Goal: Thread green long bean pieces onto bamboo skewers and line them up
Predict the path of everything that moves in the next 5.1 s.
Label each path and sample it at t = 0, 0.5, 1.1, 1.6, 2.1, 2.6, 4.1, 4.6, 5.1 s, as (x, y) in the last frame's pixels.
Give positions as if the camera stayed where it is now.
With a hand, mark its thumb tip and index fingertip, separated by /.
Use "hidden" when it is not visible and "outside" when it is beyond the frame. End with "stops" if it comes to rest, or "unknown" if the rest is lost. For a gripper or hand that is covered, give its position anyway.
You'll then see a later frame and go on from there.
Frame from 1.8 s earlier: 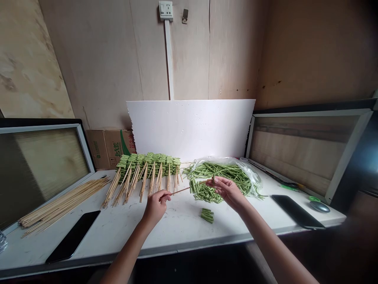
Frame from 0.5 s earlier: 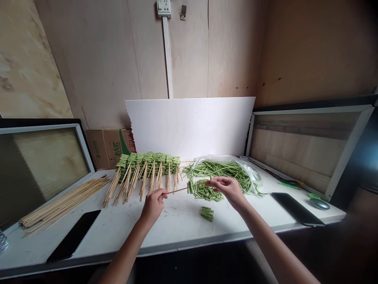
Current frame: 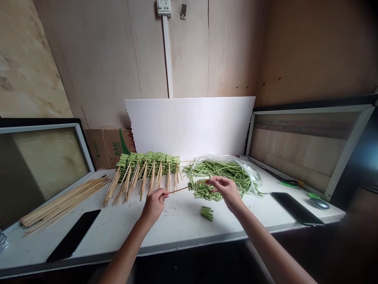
green bean piece: (210, 180) (209, 179) (208, 181) (204, 185) (204, 186) (200, 183) hidden hidden hidden
right hand: (211, 180)/(209, 181) (208, 180)/(207, 181) (207, 181)/(207, 182) (203, 184)/(204, 187) (203, 185)/(204, 188) (202, 186)/(200, 183) (214, 177)/(213, 180) (215, 177)/(211, 176) (213, 177)/(210, 177)

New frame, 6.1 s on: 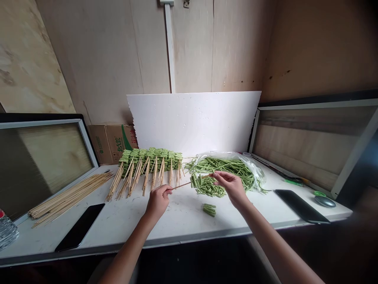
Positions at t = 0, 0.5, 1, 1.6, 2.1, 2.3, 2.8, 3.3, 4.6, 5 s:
green bean piece: (213, 174) (212, 176) (211, 176) (211, 176) (212, 177) (210, 177) (210, 178) (210, 178) (205, 182) hidden
left hand: (165, 192)/(174, 190) (168, 191)/(173, 192) (168, 191)/(173, 192) (169, 193)/(175, 193) (170, 194)/(176, 196) (169, 194)/(174, 196) (165, 197)/(174, 195) (173, 198)/(177, 201) (172, 194)/(175, 198) (170, 191)/(172, 193)
right hand: (214, 175)/(212, 173) (213, 176)/(211, 175) (211, 177)/(210, 177) (212, 177)/(211, 177) (212, 178)/(212, 178) (211, 178)/(210, 179) (211, 178)/(209, 179) (211, 178)/(209, 179) (205, 181)/(204, 181) (211, 204)/(212, 204)

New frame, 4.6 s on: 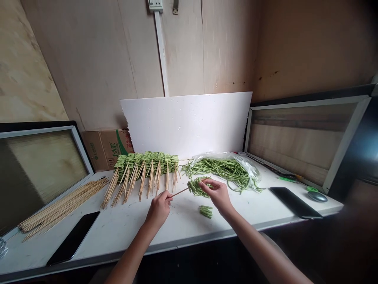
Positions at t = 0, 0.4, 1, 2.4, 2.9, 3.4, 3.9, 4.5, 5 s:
green bean piece: hidden (206, 207) (209, 189) (209, 174) (209, 176) (208, 177) (207, 179) (200, 184) hidden
right hand: (199, 183)/(199, 183) (208, 206)/(209, 205) (205, 190)/(206, 189) (212, 173)/(208, 175) (211, 174)/(207, 176) (210, 174)/(207, 175) (208, 177)/(205, 177) (203, 180)/(201, 179) (206, 207)/(204, 208)

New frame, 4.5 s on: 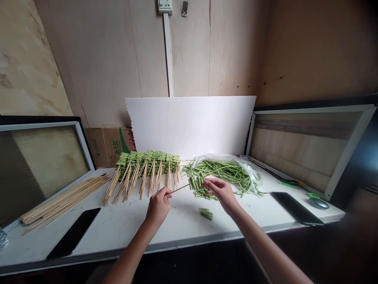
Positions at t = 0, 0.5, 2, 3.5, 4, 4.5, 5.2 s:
green bean piece: hidden (207, 210) (211, 178) (209, 179) (208, 181) (207, 182) (205, 184)
left hand: (166, 195)/(171, 195) (164, 195)/(170, 195) (164, 197)/(172, 192) (162, 197)/(171, 192) (160, 200)/(171, 193) (160, 201)/(172, 196) (164, 200)/(172, 198)
right hand: (206, 181)/(204, 180) (207, 209)/(205, 210) (214, 176)/(208, 178) (212, 177)/(208, 179) (209, 179)/(206, 181) (207, 181)/(204, 183) (206, 182)/(203, 185)

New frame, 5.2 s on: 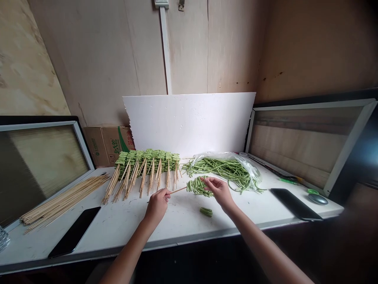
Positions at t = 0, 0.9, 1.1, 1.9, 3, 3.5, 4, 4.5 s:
green bean piece: hidden hidden hidden (206, 209) (208, 177) stops
right hand: (205, 179)/(202, 183) (204, 180)/(203, 184) (203, 180)/(202, 184) (205, 216)/(207, 214) (212, 175)/(208, 177) (210, 177)/(207, 178) stops

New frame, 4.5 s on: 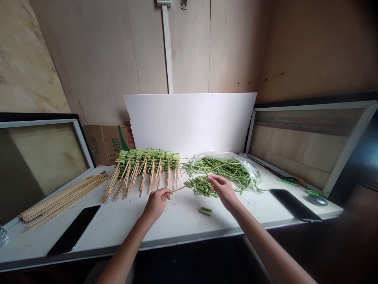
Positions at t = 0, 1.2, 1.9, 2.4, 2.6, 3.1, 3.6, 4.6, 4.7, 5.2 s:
green bean piece: (207, 209) (207, 209) (207, 209) (207, 209) (207, 209) (206, 209) (210, 179) stops
right hand: (209, 178)/(207, 178) (206, 180)/(205, 180) (205, 180)/(203, 180) (204, 182)/(203, 181) (205, 180)/(203, 178) (208, 212)/(207, 211) (210, 179)/(210, 180) (210, 176)/(207, 176) stops

